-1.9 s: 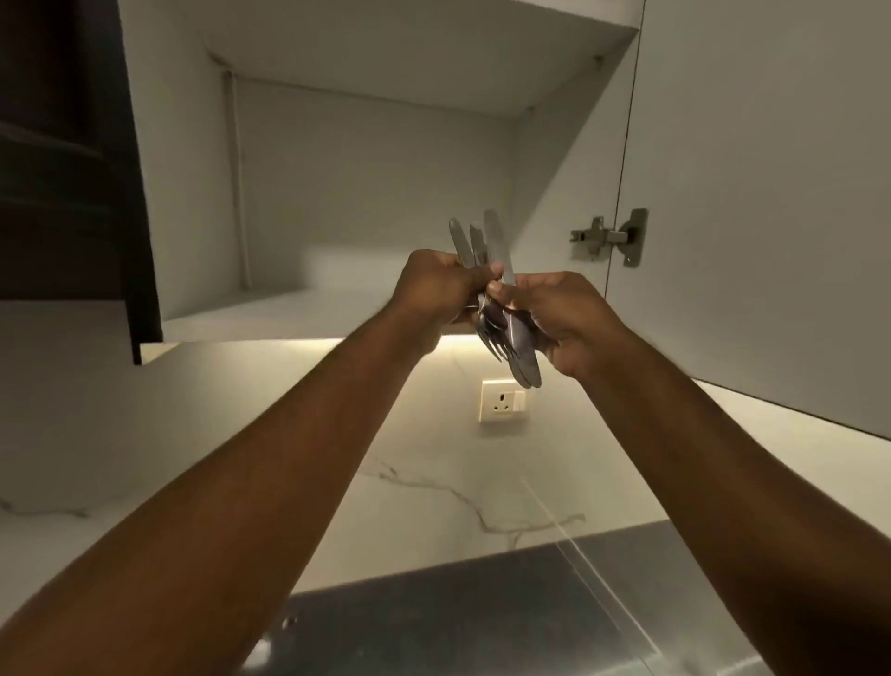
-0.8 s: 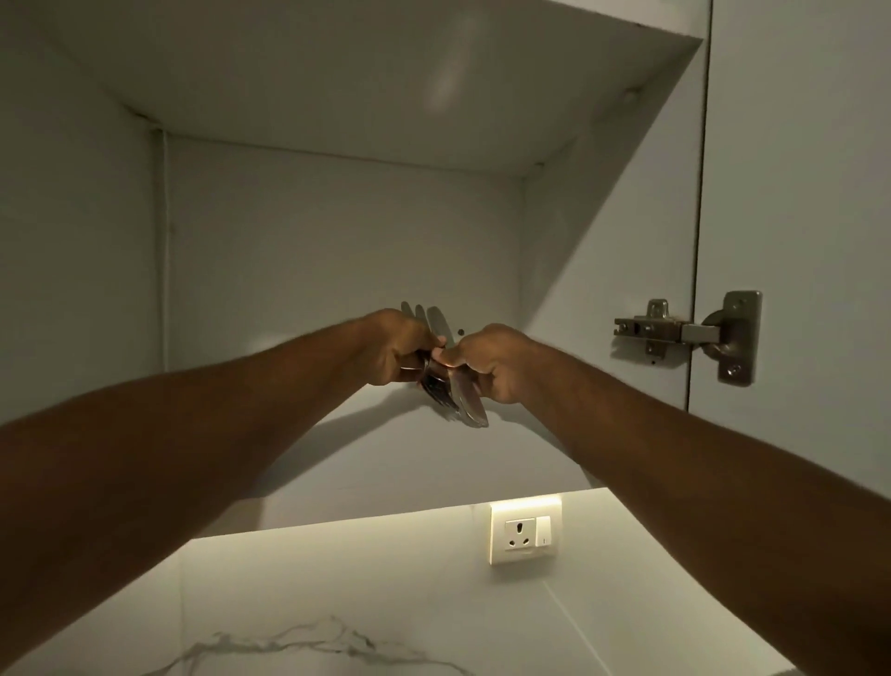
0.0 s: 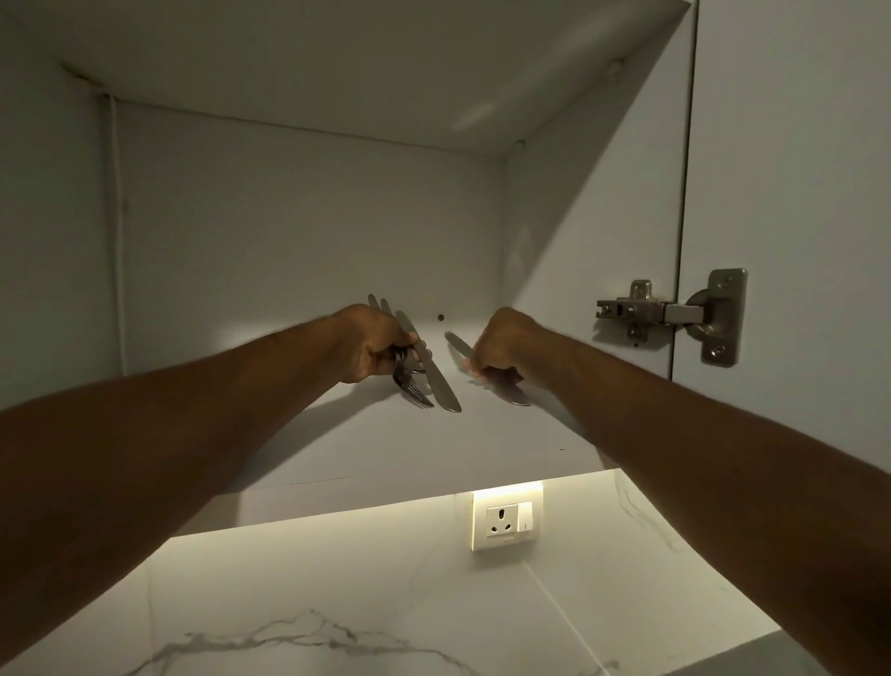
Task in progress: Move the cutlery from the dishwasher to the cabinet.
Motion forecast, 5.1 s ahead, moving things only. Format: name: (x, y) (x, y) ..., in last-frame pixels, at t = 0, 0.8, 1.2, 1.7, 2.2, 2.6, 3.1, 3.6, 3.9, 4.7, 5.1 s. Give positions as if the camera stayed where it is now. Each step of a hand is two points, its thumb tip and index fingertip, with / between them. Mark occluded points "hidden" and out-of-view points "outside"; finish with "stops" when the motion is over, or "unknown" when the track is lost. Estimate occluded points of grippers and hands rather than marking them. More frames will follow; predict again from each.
steel table knife: (489, 372) (520, 390) stops
steel table knife: (429, 365) (432, 369) (433, 369) (448, 370) (471, 380) (491, 390) stops
small steel spoon: hidden hidden hidden hidden (419, 360) (418, 363) (428, 362) (435, 349) (423, 349) (433, 390) (443, 385)
steel fork: (408, 361) (409, 365) (410, 365) (419, 369) (413, 363) (411, 362) (415, 362) (408, 362) (390, 361) (381, 359) (388, 357)
steel fork: (397, 360) (398, 363) (399, 363) (407, 367) (401, 362) (399, 361) (402, 363) (386, 364) (373, 365) stops
left hand: (411, 341)/(417, 343) (412, 344)/(418, 347) (415, 342)/(418, 344) (424, 341)/(431, 346) (420, 344)/(423, 348) (419, 345)/(416, 347) (420, 342)/(423, 346) (417, 341)/(410, 347) (400, 344)/(390, 354) stops
right hand: (465, 364)/(475, 371) (494, 369)/(507, 380) unknown

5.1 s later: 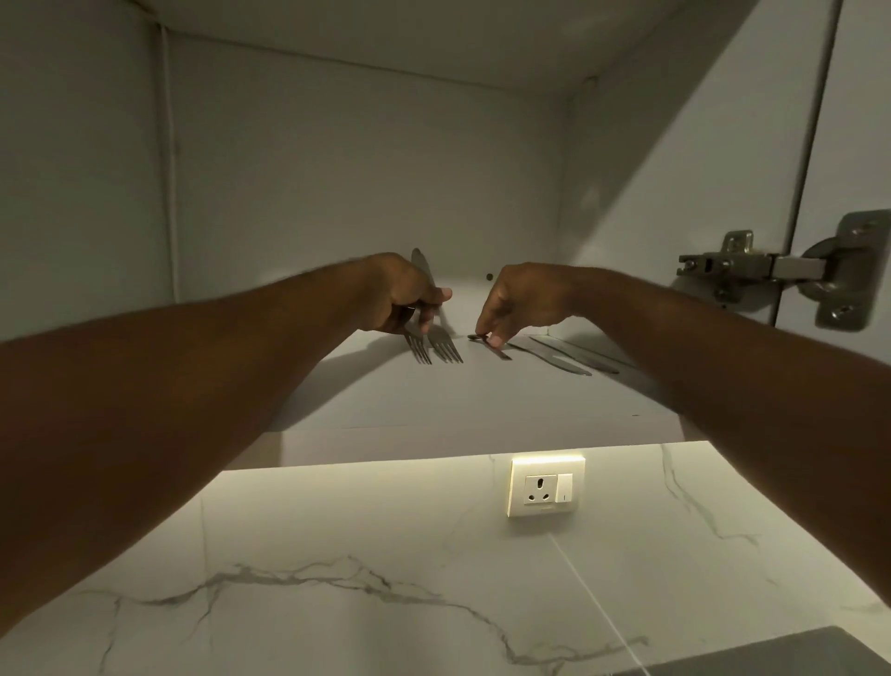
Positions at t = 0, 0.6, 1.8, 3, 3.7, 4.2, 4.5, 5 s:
steel fork: (434, 314) (441, 312) (465, 305) (456, 331) (461, 347) stops
steel fork: (415, 321) (415, 320) (412, 313) (429, 303) (426, 344) (433, 355) stops
left hand: (449, 295)/(437, 310) (449, 296)/(445, 304) (411, 266)/(420, 283) (424, 313)/(429, 308) (405, 343)/(424, 344) (404, 333)/(427, 342) (429, 336)/(395, 352) (434, 339)/(431, 352)
right hand: (490, 344)/(478, 335) (433, 278)/(434, 275) (465, 273)/(463, 269) (472, 340)/(464, 328) (498, 345)/(469, 357) (494, 329)/(462, 328) (485, 318)/(450, 321) (478, 338)/(476, 365)

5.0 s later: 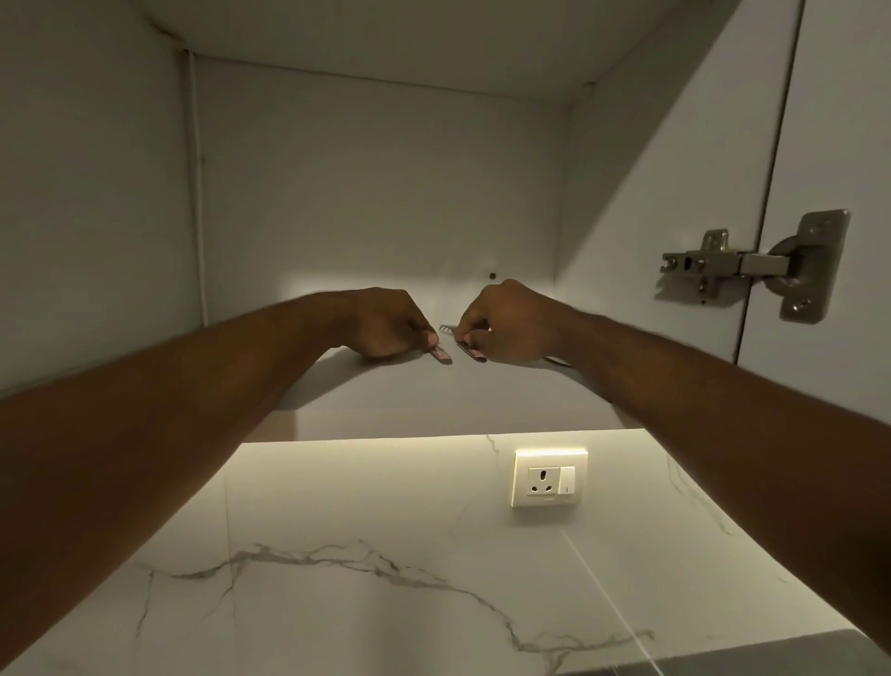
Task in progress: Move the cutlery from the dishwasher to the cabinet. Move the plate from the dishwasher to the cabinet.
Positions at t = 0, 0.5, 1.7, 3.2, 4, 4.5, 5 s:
left hand: (436, 334)/(434, 346) (415, 302)/(397, 300) outside/(541, 532) unknown
right hand: (477, 333)/(475, 358) (471, 295)/(464, 291) outside unknown

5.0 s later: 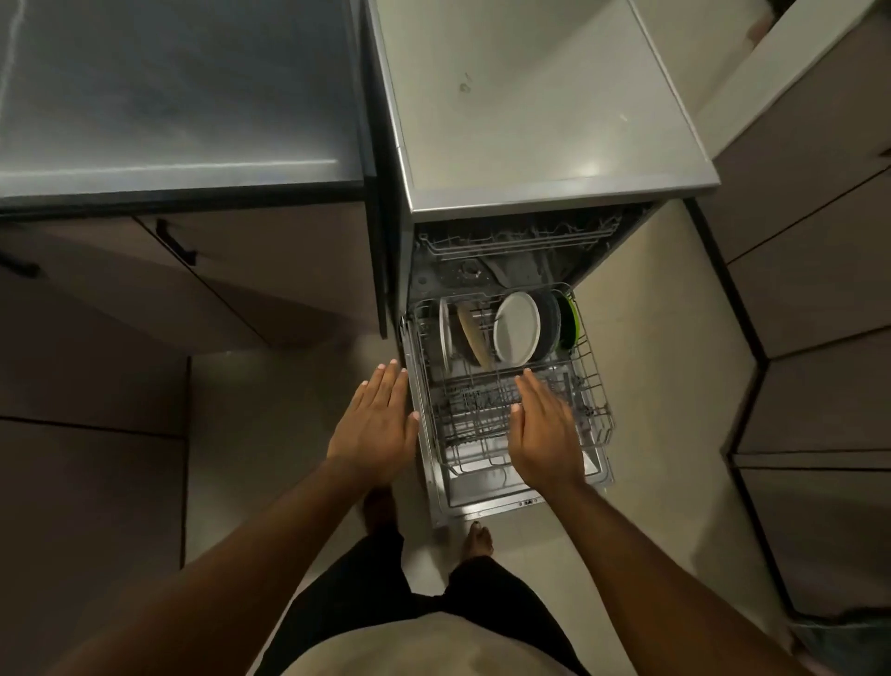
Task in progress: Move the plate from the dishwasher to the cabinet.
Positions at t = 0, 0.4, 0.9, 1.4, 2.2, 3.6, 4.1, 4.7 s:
brown cabinet door with black handle: (278, 275) (278, 275) (278, 275) (278, 275) (278, 275) (341, 309) (382, 314) (384, 311)
left hand: (417, 408)/(402, 365) (425, 419)/(402, 373) (375, 444)/(339, 400) (229, 396)/(193, 364) (131, 298)/(104, 275) (188, 405)/(240, 359) (331, 402)/(370, 374) (379, 399)/(412, 356)
right hand: (517, 406)/(518, 380) (520, 404)/(516, 376) (463, 402)/(453, 372) (339, 357)/(336, 333) (179, 269)/(182, 232) (293, 399)/(281, 370) (360, 419)/(392, 364) (410, 388)/(439, 352)

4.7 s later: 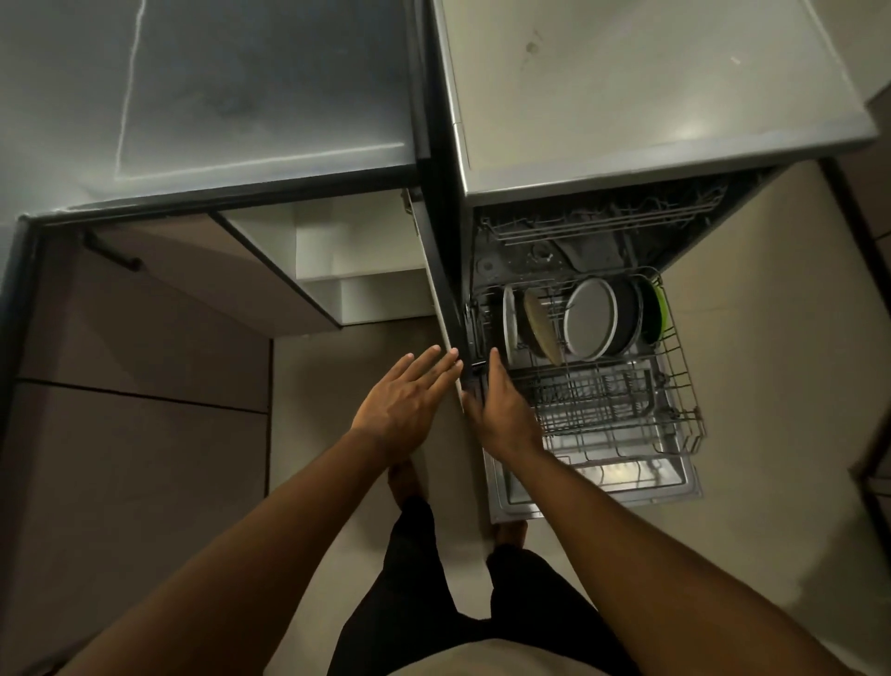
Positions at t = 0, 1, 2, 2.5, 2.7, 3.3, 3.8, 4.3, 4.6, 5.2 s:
white plate: (510, 323) (510, 323) (510, 323) (510, 323) (510, 324) (511, 327) (546, 338) (589, 351) (602, 384) (555, 426)
speckled tan plate: (542, 328) (542, 328) (542, 328) (539, 326) (539, 324) (549, 332) (596, 352) (661, 364) (683, 380) (627, 396)
left hand: (424, 399)/(460, 355) (544, 442)/(541, 389) (525, 377)/(507, 352) (512, 351)/(499, 344) unknown
right hand: (459, 387)/(493, 348) (604, 437)/(636, 401) (560, 374)/(573, 360) (559, 352)/(565, 357) (552, 358)/(550, 356) (565, 374)/(566, 365) (612, 399)/(612, 390) (680, 435)/(685, 420) (716, 447)/(720, 436) (692, 448)/(681, 434)

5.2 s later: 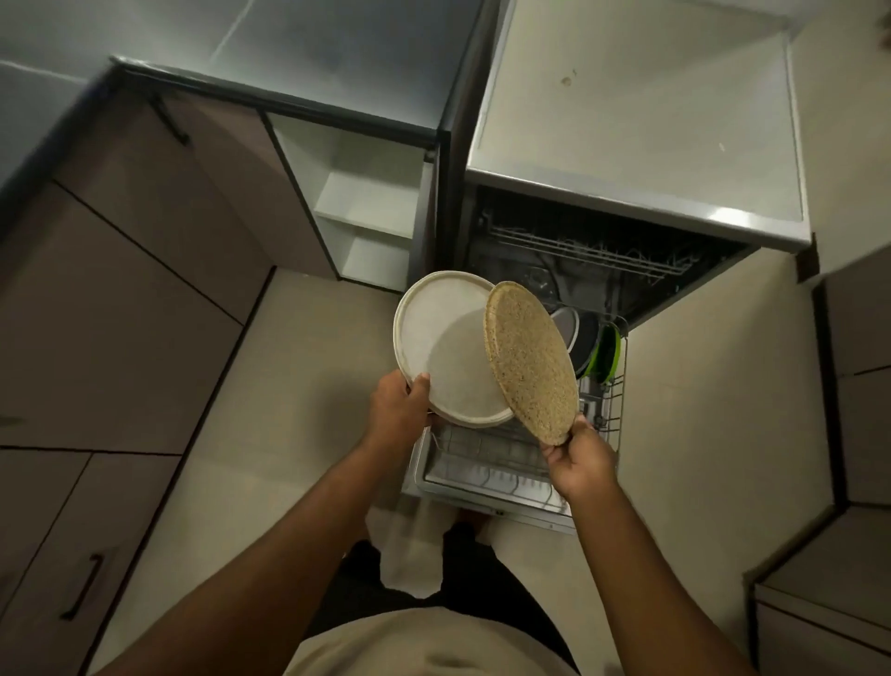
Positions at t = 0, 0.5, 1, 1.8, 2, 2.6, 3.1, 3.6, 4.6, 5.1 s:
white plate: (457, 347) (348, 341) (270, 318) (220, 242) (225, 224) (242, 205) (296, 210) (337, 210) (362, 179) (374, 152)
speckled tan plate: (530, 362) (434, 354) (373, 328) (312, 250) (308, 236) (300, 212) (341, 214) (371, 217) (401, 182) (408, 159)
left hand: (427, 371)/(433, 386) (314, 372)/(328, 377) (239, 350)/(259, 350) (195, 279)/(208, 281) (194, 257)/(209, 261) (212, 225)/(224, 232) (276, 226)/(285, 230) (323, 223)/(327, 224) (356, 198)/(361, 184) (375, 166)/(368, 163)
right hand: (567, 421)/(561, 405) (481, 411)/(476, 389) (438, 365)/(436, 350) (339, 272)/(386, 258) (336, 265)/(385, 237) (285, 250)/(344, 227) (319, 259)/(374, 224) (355, 248)/(394, 217) (381, 202)/(414, 191) (384, 176)/(416, 167)

